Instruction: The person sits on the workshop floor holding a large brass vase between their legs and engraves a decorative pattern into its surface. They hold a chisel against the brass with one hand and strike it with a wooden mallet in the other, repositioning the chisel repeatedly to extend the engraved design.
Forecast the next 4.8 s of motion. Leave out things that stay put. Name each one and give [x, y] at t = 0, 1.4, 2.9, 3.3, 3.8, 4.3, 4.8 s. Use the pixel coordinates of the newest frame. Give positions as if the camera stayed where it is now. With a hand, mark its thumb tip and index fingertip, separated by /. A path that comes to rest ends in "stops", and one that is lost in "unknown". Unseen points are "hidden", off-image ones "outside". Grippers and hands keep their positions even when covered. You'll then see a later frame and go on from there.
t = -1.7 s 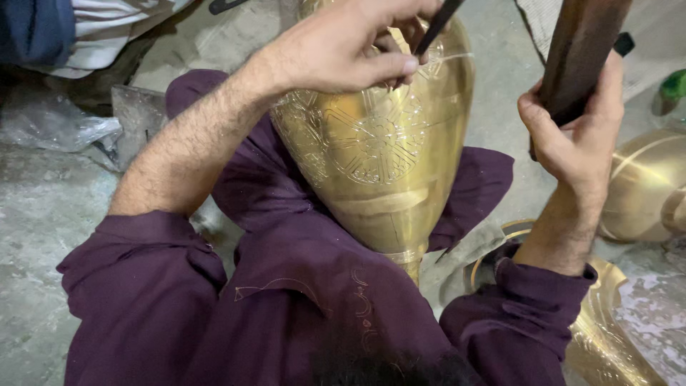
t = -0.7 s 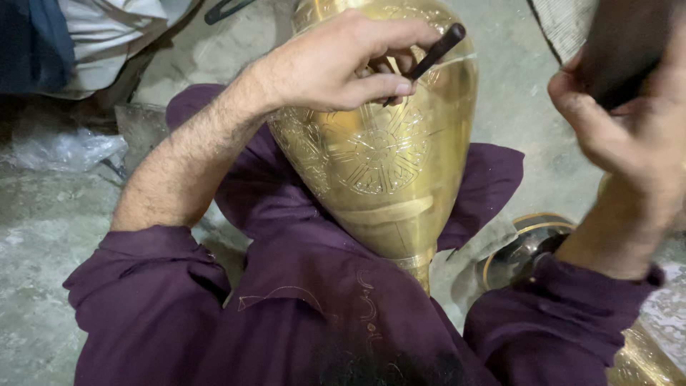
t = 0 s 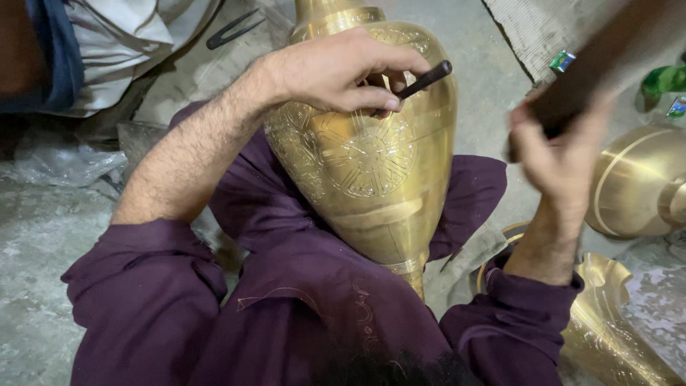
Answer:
dark metal chisel: [418, 84] [411, 84] [409, 79] [400, 69] [381, 66] [359, 75] [356, 79]
flat wooden mallet: [595, 66] [507, 60] [490, 60] [569, 55] [512, 34] [498, 30] [481, 27]
left hand: [397, 107]/[431, 74] [389, 108]/[417, 63] [391, 106]/[414, 63] [382, 100]/[397, 58] [377, 97]/[379, 53] [365, 93]/[356, 56] [359, 101]/[352, 66]
right hand: [524, 118]/[570, 77] [510, 105]/[536, 61] [516, 92]/[534, 55] [530, 91]/[559, 40] [532, 54]/[536, 42] [504, 30]/[512, 28] [471, 29]/[492, 23]

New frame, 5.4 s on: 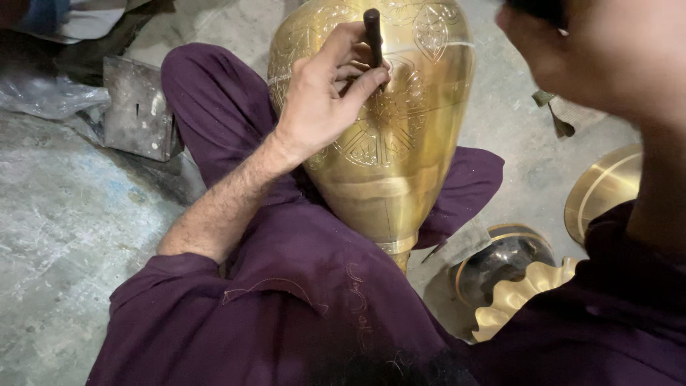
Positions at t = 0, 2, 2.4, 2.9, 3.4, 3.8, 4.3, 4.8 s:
dark metal chisel: [375, 45] [357, 39] [366, 23] [398, 18] [399, 13] [424, 22] [442, 55] [434, 103]
flat wooden mallet: [536, 9] hidden hidden outside outside outside [544, 83] [543, 181]
left hand: [380, 71]/[374, 34] [368, 53]/[348, 16] [375, 50]/[357, 0] [395, 46]/outside [396, 41]/outside [412, 53]/outside [415, 76]/[457, 50] [403, 102]/[433, 105]

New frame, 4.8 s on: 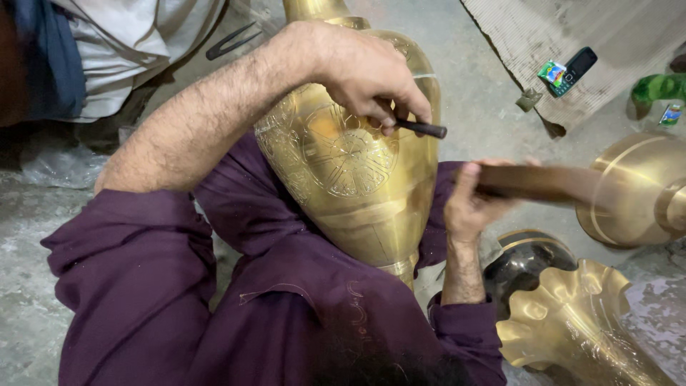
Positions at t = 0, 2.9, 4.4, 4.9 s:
dark metal chisel: [414, 127] [365, 61] [411, 86] [391, 55]
flat wooden mallet: [541, 184] [476, 11] [494, 81] [460, 122]
left hand: [385, 130]/[414, 128] [368, 85]/[362, 51] [394, 107]/[421, 74] [383, 82]/[408, 44]
right hand: [463, 162]/[500, 152] [494, 30]/outside [490, 119]/[535, 79] [459, 163]/[481, 122]

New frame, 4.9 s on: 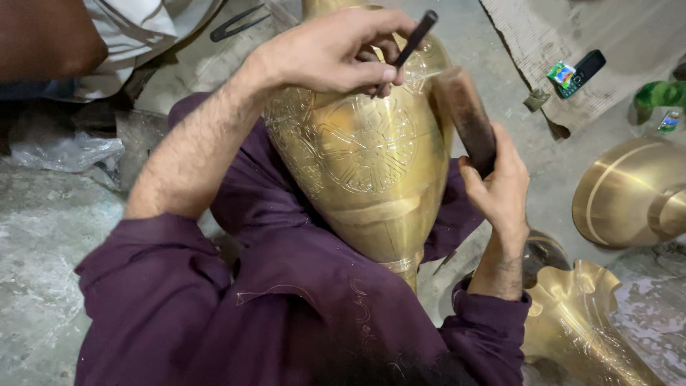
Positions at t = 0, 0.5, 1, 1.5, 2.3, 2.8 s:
dark metal chisel: [408, 48] [433, 100] [438, 102] [439, 100] [434, 92] [420, 68]
flat wooden mallet: [468, 120] [577, 127] [577, 131] [567, 104] [551, 118] [528, 61]
left hand: [398, 76]/[426, 38] [409, 113]/[452, 103] [411, 117]/[452, 106] [411, 111]/[455, 98] [409, 107]/[451, 80] [398, 91]/[431, 51]
right hand: [464, 161]/[489, 121] [506, 161]/[562, 133] [500, 165]/[566, 131] [506, 157]/[556, 123] [507, 155]/[557, 121] [528, 105]/[576, 47]

